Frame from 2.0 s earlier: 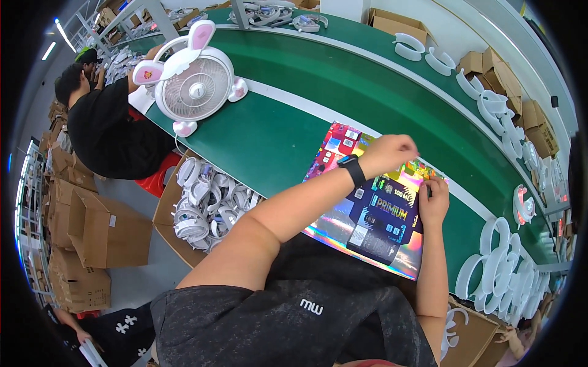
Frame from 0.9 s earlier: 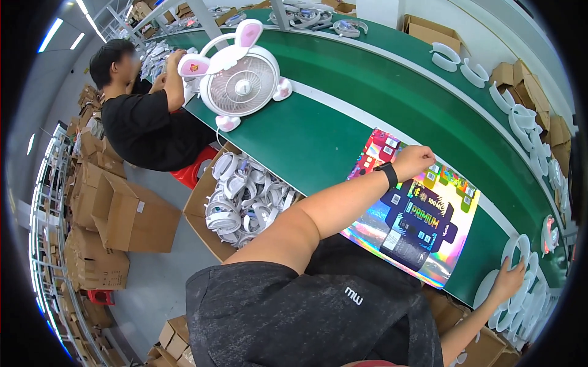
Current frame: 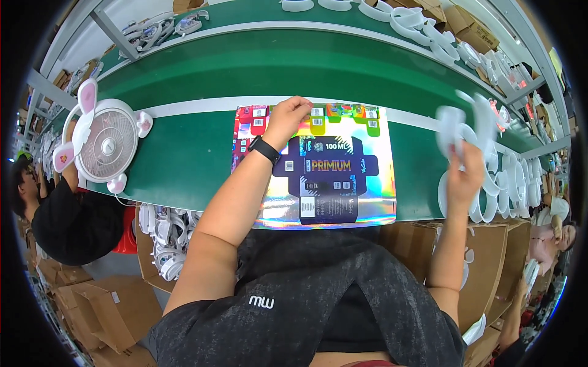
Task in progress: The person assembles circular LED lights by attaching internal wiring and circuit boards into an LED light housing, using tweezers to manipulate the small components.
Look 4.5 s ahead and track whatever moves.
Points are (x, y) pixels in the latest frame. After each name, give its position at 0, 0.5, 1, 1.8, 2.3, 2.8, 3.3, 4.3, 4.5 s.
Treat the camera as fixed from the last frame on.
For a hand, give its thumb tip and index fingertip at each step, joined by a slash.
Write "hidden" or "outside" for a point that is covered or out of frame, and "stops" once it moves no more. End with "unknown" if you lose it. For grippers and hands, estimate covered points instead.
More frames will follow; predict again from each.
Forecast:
white C-shaped diffuser cover: (467, 127) (327, 86) (334, 90) (321, 95) (341, 98) (346, 98) (341, 111) (336, 116) (341, 117)
left hand: (310, 105)/(313, 107) (305, 98)/(312, 99) (307, 111)/(311, 108) (297, 105)/(296, 90) (310, 84)/(309, 78) (302, 80)/(301, 74) (312, 84)/(321, 84) (311, 85)/(321, 95) (314, 87)/(323, 96)
right hand: (453, 151)/(457, 143) (332, 118)/(325, 109) (353, 100)/(364, 82) (345, 101)/(352, 86) (372, 92)/(365, 95) (381, 90)/(370, 96) (374, 94)/(363, 103) (367, 96)/(358, 100) (370, 96)/(363, 98)

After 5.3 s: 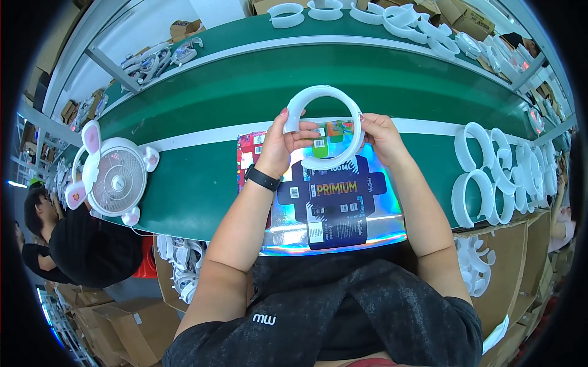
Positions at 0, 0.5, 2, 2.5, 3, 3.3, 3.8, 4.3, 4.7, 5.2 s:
white C-shaped diffuser cover: (326, 127) (343, 122) (347, 129) (347, 128) (347, 126) (348, 125) (334, 125) (344, 127) (390, 146) (428, 143)
left hand: (282, 108)/(305, 113) (303, 121)/(310, 108) (313, 142)/(313, 109) (315, 142)/(314, 110) (318, 140)/(315, 109) (316, 137)/(313, 110) (297, 116)/(301, 115) (282, 110)/(286, 107) (284, 115)/(282, 108) (285, 115)/(284, 108)
right hand: (358, 115)/(351, 128) (371, 106)/(361, 106) (379, 122)/(372, 127) (380, 121)/(373, 127) (378, 119)/(372, 125) (379, 116)/(372, 121) (371, 107)/(357, 101) (364, 117)/(363, 109) (416, 136)/(409, 127) (446, 136)/(439, 132)

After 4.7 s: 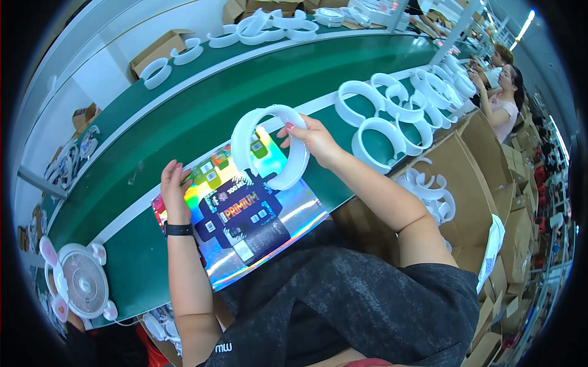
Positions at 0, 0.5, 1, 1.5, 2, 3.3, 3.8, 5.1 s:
white C-shaped diffuser cover: (270, 147) (307, 125) (305, 128) (321, 126) (332, 119) (323, 121) (327, 112) (322, 116)
left hand: (177, 167)/(175, 161) (178, 165)/(177, 160) (188, 164)/(184, 157) (193, 159)/(187, 153) (194, 155)/(188, 152) (197, 150)/(191, 148) (196, 152)/(192, 149) (196, 157)/(189, 153)
right hand: (287, 125)/(280, 121) (320, 109)/(314, 109) (328, 114)/(324, 105) (338, 107)/(332, 104) (344, 100)/(335, 98) (336, 98)/(336, 95) (337, 96)/(335, 97) (341, 109)/(340, 96)

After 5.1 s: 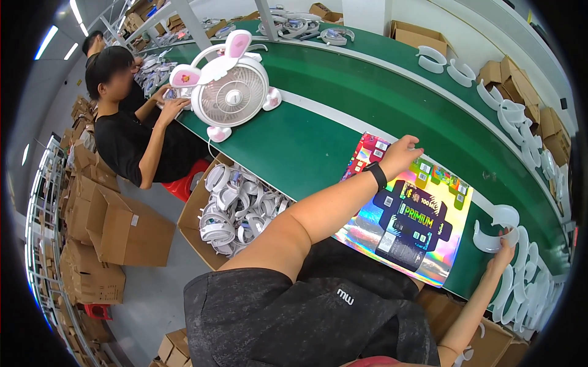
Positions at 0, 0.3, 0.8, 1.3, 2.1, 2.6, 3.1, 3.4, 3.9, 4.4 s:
glowing pink LED ring housing: hidden hidden hidden hidden (260, 53) (260, 53) (353, 69) (375, 82) (407, 95) (371, 201)
white G-shaped lamp with cable: (254, 53) (254, 53) (254, 53) (254, 53) (254, 53) (312, 53) (413, 97) (428, 104) (457, 126) (443, 196)
left hand: (421, 151)/(416, 141) (421, 152)/(417, 141) (422, 154)/(418, 144) (446, 170)/(443, 155) (320, 80)/(313, 70) (320, 73)/(317, 67) (433, 120)/(434, 103) (362, 95)/(361, 85) (376, 120)/(373, 112) (338, 226)/(343, 207)
right hand: (503, 239)/(510, 230) (506, 243)/(513, 236) (500, 233)/(513, 223) (483, 231)/(491, 225) (486, 235)/(492, 230) (487, 238)/(492, 232) (485, 214)/(492, 203) (436, 145)/(441, 129) (451, 159)/(456, 152) (446, 238)/(445, 226)

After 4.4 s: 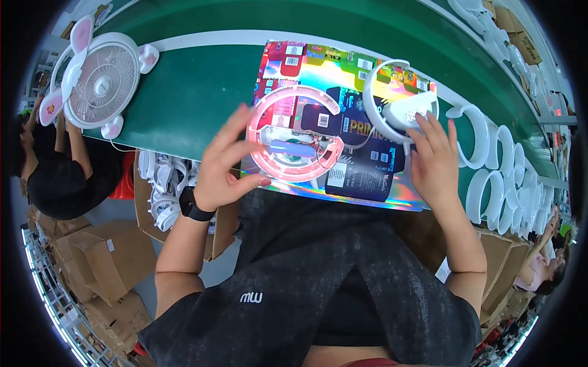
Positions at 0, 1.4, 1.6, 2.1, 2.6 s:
glowing pink LED ring housing: (296, 134) (301, 154) stops
left hand: (266, 178)/(263, 153) (333, 158)/(335, 150) stops
right hand: (417, 152)/(412, 138) (349, 166)/(351, 162) (350, 166)/(352, 162) (350, 176)/(349, 162) (346, 179)/(348, 164)

